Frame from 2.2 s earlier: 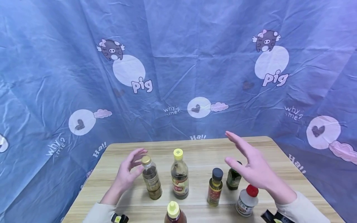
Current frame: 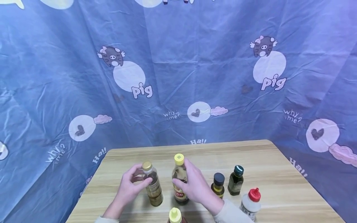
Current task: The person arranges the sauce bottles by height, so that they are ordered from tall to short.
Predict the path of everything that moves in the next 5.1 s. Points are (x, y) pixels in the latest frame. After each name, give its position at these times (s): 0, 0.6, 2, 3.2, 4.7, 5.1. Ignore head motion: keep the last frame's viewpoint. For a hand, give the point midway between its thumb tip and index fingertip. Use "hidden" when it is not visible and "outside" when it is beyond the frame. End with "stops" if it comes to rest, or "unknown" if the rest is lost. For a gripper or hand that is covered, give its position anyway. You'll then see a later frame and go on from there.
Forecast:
dark vinegar bottle with yellow cap: (180, 181) (180, 181) (178, 174) (169, 131) (162, 133) (160, 136)
right hand: (178, 174) (178, 173) (176, 161) (168, 114) (162, 119) (159, 124)

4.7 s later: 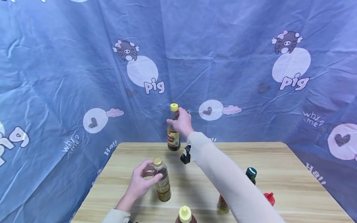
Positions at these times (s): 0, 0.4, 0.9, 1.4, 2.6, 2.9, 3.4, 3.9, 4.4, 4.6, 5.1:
dark vinegar bottle with yellow cap: (173, 130) (171, 133) (172, 134) (170, 135) (167, 138) stops
right hand: (174, 117) (171, 121) (171, 123) (170, 124) (167, 128) (165, 127) (165, 125) (169, 121) (178, 119) (182, 120) (195, 132)

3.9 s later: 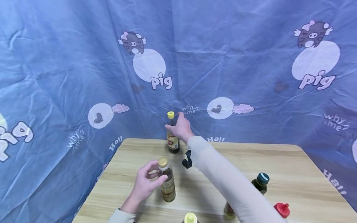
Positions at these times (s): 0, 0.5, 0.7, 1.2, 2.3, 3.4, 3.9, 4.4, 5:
clear oil bottle with gold cap: (166, 181) (166, 181) (166, 181) (166, 181) (166, 181) (166, 181) (166, 181) (168, 181) (177, 171)
red sauce squeeze bottle with yellow nozzle: (191, 220) (191, 220) (191, 220) (191, 220) (191, 220) outside outside outside (204, 222)
left hand: (167, 172) (167, 172) (167, 173) (168, 173) (167, 173) (167, 173) (167, 173) (170, 176) (180, 164)
right hand: (175, 119) (185, 117) (189, 119) (203, 133) (194, 220) outside outside outside outside

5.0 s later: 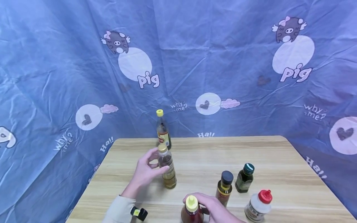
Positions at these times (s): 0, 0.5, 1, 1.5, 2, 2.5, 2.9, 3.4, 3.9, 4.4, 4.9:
clear oil bottle with gold cap: (167, 167) (176, 152) (181, 145) (181, 139) (182, 136) (182, 135) stops
left hand: (168, 160) (178, 143) (183, 135) (183, 130) (185, 126) (184, 126) (184, 126) (183, 126) (183, 125) (183, 127) (185, 133)

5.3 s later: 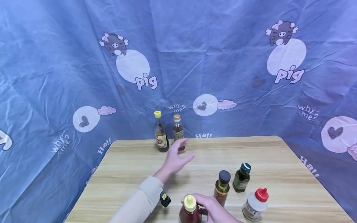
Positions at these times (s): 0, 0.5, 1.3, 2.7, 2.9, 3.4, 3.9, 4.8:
red sauce squeeze bottle with yellow nozzle: (190, 214) (192, 216) (204, 216) (249, 134) (238, 126) (223, 119) (212, 124) (203, 125)
left hand: (195, 148) (218, 171) (229, 188) stops
right hand: (190, 216) (192, 217) (203, 217) (256, 128) (244, 120) (225, 111) (213, 118) (204, 122)

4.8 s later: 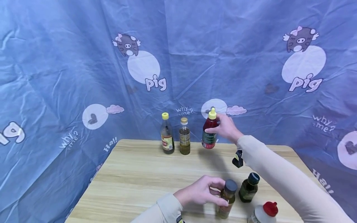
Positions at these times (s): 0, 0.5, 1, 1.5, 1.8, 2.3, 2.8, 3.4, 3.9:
red sauce squeeze bottle with yellow nozzle: (210, 131) (208, 134) (207, 137) (206, 141) stops
right hand: (212, 126) (210, 129) (209, 133) (208, 136) (207, 135) (206, 134) (206, 134) (214, 132) (224, 132)

